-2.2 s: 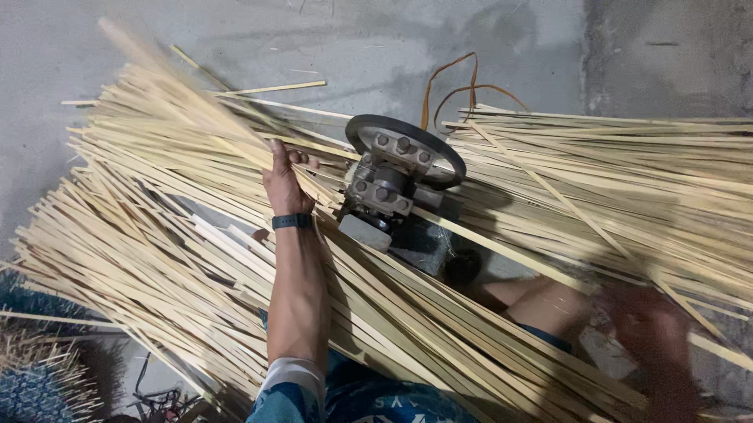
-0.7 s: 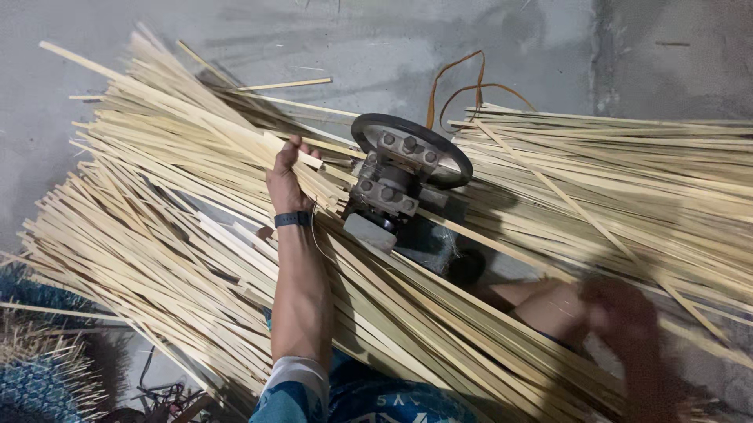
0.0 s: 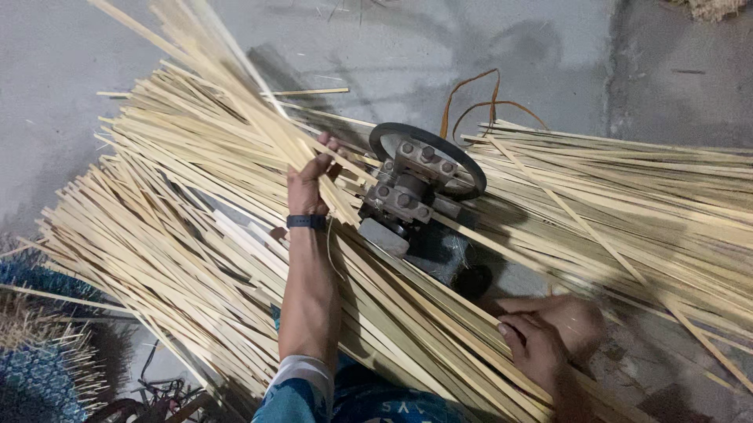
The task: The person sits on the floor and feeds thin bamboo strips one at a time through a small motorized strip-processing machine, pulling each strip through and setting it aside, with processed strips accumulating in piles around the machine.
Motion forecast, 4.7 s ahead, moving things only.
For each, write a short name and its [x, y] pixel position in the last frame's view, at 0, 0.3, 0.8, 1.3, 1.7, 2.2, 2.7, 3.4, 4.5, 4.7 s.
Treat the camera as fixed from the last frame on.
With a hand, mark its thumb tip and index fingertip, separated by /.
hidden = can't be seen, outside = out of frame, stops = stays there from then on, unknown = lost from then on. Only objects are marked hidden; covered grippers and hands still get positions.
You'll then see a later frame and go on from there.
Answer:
bundle of thin bamboo strips: [259, 112] [261, 103] [48, 183] [159, 292] hidden hidden hidden hidden hidden hidden
thin bamboo strip: [459, 229] [224, 86] hidden hidden hidden hidden hidden hidden hidden hidden
thin bamboo strip: hidden hidden hidden hidden [556, 307] [595, 304] [445, 227] [209, 126] hidden hidden
thin bamboo strip: hidden hidden hidden hidden hidden hidden hidden [594, 317] [276, 139] [221, 106]
thin bamboo strip: hidden hidden hidden hidden hidden hidden hidden hidden [548, 332] [582, 333]
left hand: [325, 159]/[315, 139] [325, 147]/[324, 139] [135, 216]/[140, 217] [220, 295]/[152, 328] [258, 162]/[211, 147] [333, 139]/[326, 133] [326, 144]/[331, 138] [296, 144]/[299, 137] [294, 142]/[305, 144] [293, 143]/[307, 145]
right hand: [502, 328]/[501, 320] [504, 325]/[502, 316] [511, 321]/[508, 315] [515, 321]/[518, 315] [619, 318]/[625, 325] [599, 314]/[601, 306] [496, 328]/[498, 324] [659, 354]/[658, 348] [548, 343]/[544, 332] [622, 354]/[628, 338]

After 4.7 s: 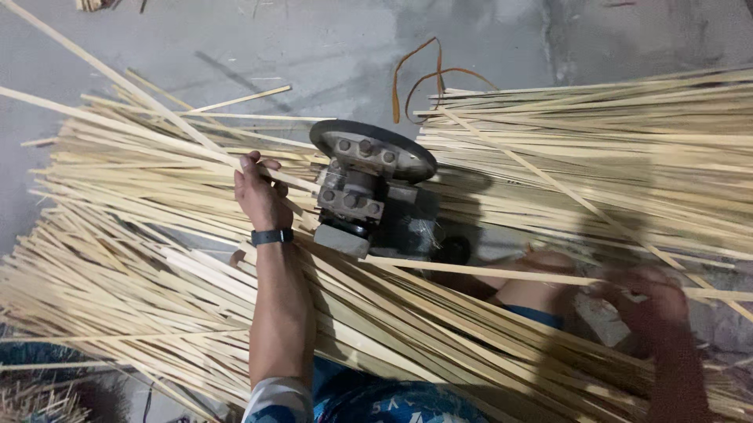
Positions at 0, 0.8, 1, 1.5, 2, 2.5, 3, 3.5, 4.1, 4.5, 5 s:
bundle of thin bamboo strips: [165, 115] [185, 137] [205, 144] [217, 141] [171, 175] [193, 139] [186, 138] [176, 148] [206, 129] [194, 149] [186, 160]
thin bamboo strip: [565, 280] [560, 252] [487, 228] [211, 142] hidden hidden hidden hidden hidden hidden hidden
thin bamboo strip: hidden hidden hidden [559, 281] [559, 253] [450, 216] [130, 133] hidden hidden hidden hidden
thin bamboo strip: hidden hidden hidden hidden hidden hidden [573, 260] [560, 251] [453, 216] [153, 134] hidden
thin bamboo strip: hidden hidden hidden hidden hidden hidden hidden hidden hidden [516, 291] [562, 277]
left hand: [242, 158]/[257, 157] [249, 152]/[253, 162] [255, 152]/[259, 159] [261, 151]/[269, 153] [207, 172]/[225, 162] [250, 151]/[261, 157] [248, 154]/[253, 156] [237, 151]/[258, 164] [262, 150]/[267, 154] [248, 154]/[256, 156] [213, 173]/[231, 173]
right hand: [603, 291]/[607, 275] [540, 269]/[539, 253] [467, 291]/[464, 282] [586, 285]/[579, 281] [528, 259]/[532, 244] [490, 290]/[495, 288] [623, 273]/[623, 273] [528, 256]/[532, 245] [473, 302]/[474, 299] [525, 299]/[526, 303] [617, 277]/[620, 272]

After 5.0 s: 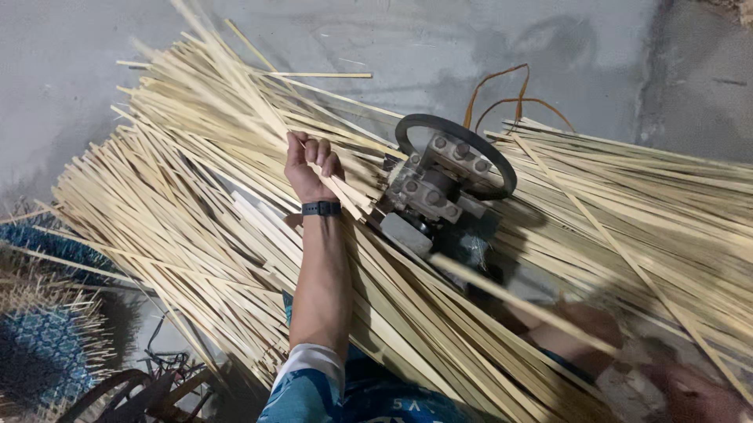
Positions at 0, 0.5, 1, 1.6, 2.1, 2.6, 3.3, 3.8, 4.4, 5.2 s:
bundle of thin bamboo strips: [265, 115] [258, 105] [280, 112] [263, 109] [279, 111] [306, 110] [274, 117] [281, 106] [293, 100] [289, 99]
thin bamboo strip: [588, 341] [601, 308] [523, 256] [227, 84] hidden hidden hidden hidden hidden hidden
thin bamboo strip: hidden hidden hidden [606, 319] [534, 257] [306, 110] hidden hidden hidden hidden
thin bamboo strip: hidden hidden hidden hidden hidden [530, 337] [606, 331] [607, 322] [571, 294] [245, 85]
left hand: [284, 134]/[300, 139] [298, 128]/[316, 130] [338, 127]/[340, 131] [310, 126]/[323, 130] [334, 128]/[338, 137] [345, 126]/[347, 136] [304, 128]/[317, 125] [333, 128]/[335, 136] [342, 129]/[341, 135] [328, 126]/[335, 131]
right hand: [650, 359]/[654, 355] [590, 317]/[594, 308] [525, 329]/[524, 326] [615, 331]/[616, 324] [504, 336]/[527, 305] [542, 348]/[548, 337] [647, 353]/[653, 358] [665, 359]/[659, 353] [500, 331]/[505, 313] [606, 326]/[610, 317]

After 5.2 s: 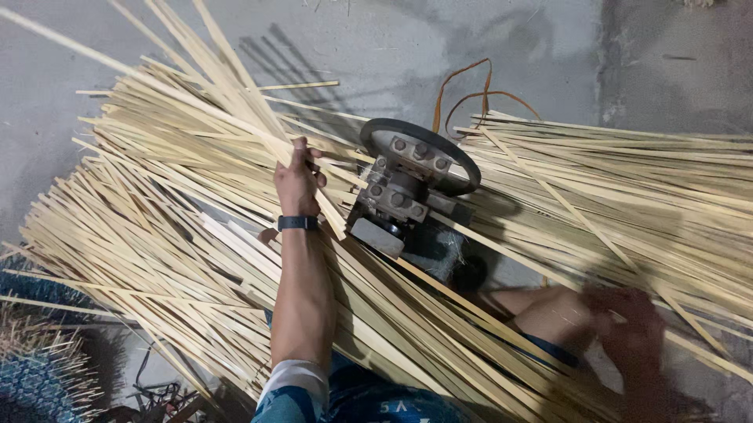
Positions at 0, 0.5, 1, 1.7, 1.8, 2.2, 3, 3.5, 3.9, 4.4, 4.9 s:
bundle of thin bamboo strips: [253, 115] [226, 145] [256, 120] [222, 138] [227, 141] [261, 123] [247, 134] [266, 120] [253, 120] [250, 132] [265, 126]
thin bamboo strip: [588, 294] [516, 250] [273, 122] hidden hidden hidden hidden hidden hidden hidden hidden
thin bamboo strip: hidden [499, 320] [567, 322] [556, 260] [469, 221] hidden hidden hidden hidden hidden hidden
thin bamboo strip: hidden hidden hidden hidden hidden [537, 316] [564, 274] [297, 141] [168, 97] hidden hidden
thin bamboo strip: hidden hidden hidden hidden hidden hidden hidden hidden [579, 319] [585, 296] [478, 235]
left hand: [296, 138]/[304, 142] [271, 142]/[280, 146] [307, 139]/[304, 137] [273, 143]/[291, 141] [272, 141]/[291, 141] [315, 139]/[313, 135] [291, 140]/[294, 146] [317, 141]/[311, 133] [299, 138]/[303, 133] [302, 142]/[306, 146] [311, 148]/[303, 140]
right hand: [588, 304]/[591, 294] [483, 316]/[485, 307] [621, 341]/[620, 334] [547, 297]/[552, 281] [517, 310]/[520, 298] [543, 317]/[539, 307] [533, 305]/[543, 297] [502, 339]/[506, 334] [633, 336]/[630, 332] [651, 336]/[641, 322] [472, 323]/[476, 307]

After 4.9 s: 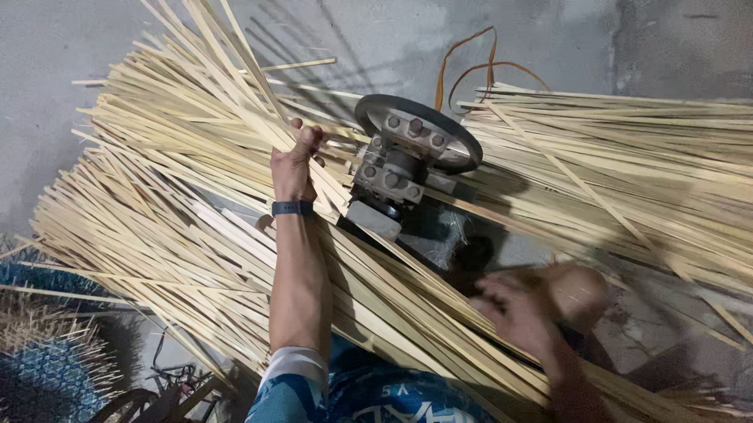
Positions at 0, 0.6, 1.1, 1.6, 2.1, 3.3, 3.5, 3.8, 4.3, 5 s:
bundle of thin bamboo strips: [259, 108] [260, 108] [235, 133] [256, 106] [253, 107] [260, 99] [248, 100] [238, 117] [254, 103] [258, 110]
thin bamboo strip: [482, 214] [283, 116] hidden hidden hidden hidden hidden hidden hidden hidden
thin bamboo strip: hidden [579, 294] [595, 277] [512, 238] [201, 88] hidden hidden hidden hidden hidden
thin bamboo strip: hidden hidden hidden hidden [598, 280] [199, 75] [175, 92] hidden hidden hidden
thin bamboo strip: hidden hidden hidden hidden hidden [585, 303] [595, 275] [595, 275] [500, 222] [170, 75]
left hand: [308, 129]/[300, 121] [306, 121]/[307, 120] [268, 120]/[281, 126] [308, 125]/[300, 121] [305, 123]/[302, 119] [309, 122]/[307, 114] [295, 123]/[299, 122] [279, 122]/[289, 130] [319, 126]/[310, 120] [310, 123]/[307, 122]
right hand: [477, 302]/[482, 286] [616, 306]/[617, 302] [628, 301]/[633, 285] [492, 290]/[491, 281] [637, 305]/[638, 303] [641, 323]/[636, 313] [676, 318]/[666, 307] [575, 288]/[583, 282] [493, 319]/[494, 309] [507, 310]/[510, 295]

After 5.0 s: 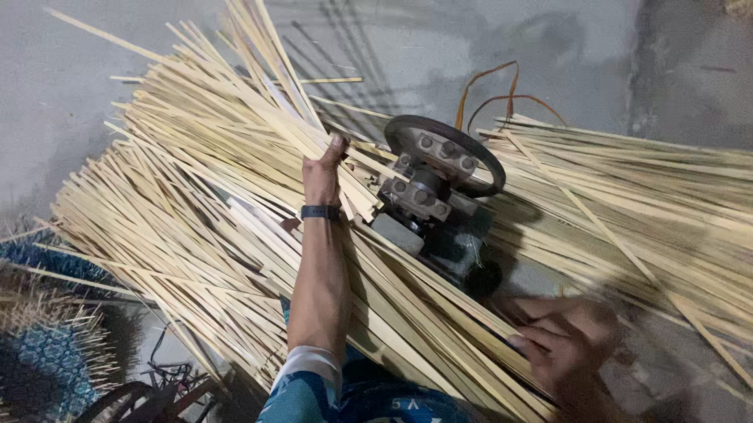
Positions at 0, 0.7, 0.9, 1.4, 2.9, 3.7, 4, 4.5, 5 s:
bundle of thin bamboo strips: [288, 120] [284, 127] [279, 114] [282, 111] [283, 112] [262, 124] [273, 110] [283, 116] [260, 124]
thin bamboo strip: [524, 338] [597, 307] [600, 316] [513, 248] hidden hidden hidden hidden hidden
thin bamboo strip: hidden hidden hidden hidden [531, 332] [602, 307] [535, 268] [241, 90] hidden
thin bamboo strip: hidden hidden hidden hidden hidden hidden hidden [557, 327] [606, 319]
left hand: [336, 136]/[332, 135] [324, 137]/[330, 140] [331, 138]/[330, 139] [345, 145]/[337, 139] [346, 140]/[341, 136] [304, 133]/[314, 138] [337, 142]/[335, 135] [337, 136]/[338, 137] [292, 130]/[308, 138]
right hand: [512, 340]/[516, 325] [680, 375]/[650, 343] [668, 374]/[658, 344] [495, 321]/[497, 306] [519, 328]/[519, 323] [575, 319]/[589, 300] [494, 333]/[497, 325] [591, 351]/[589, 341] [642, 331]/[633, 329]

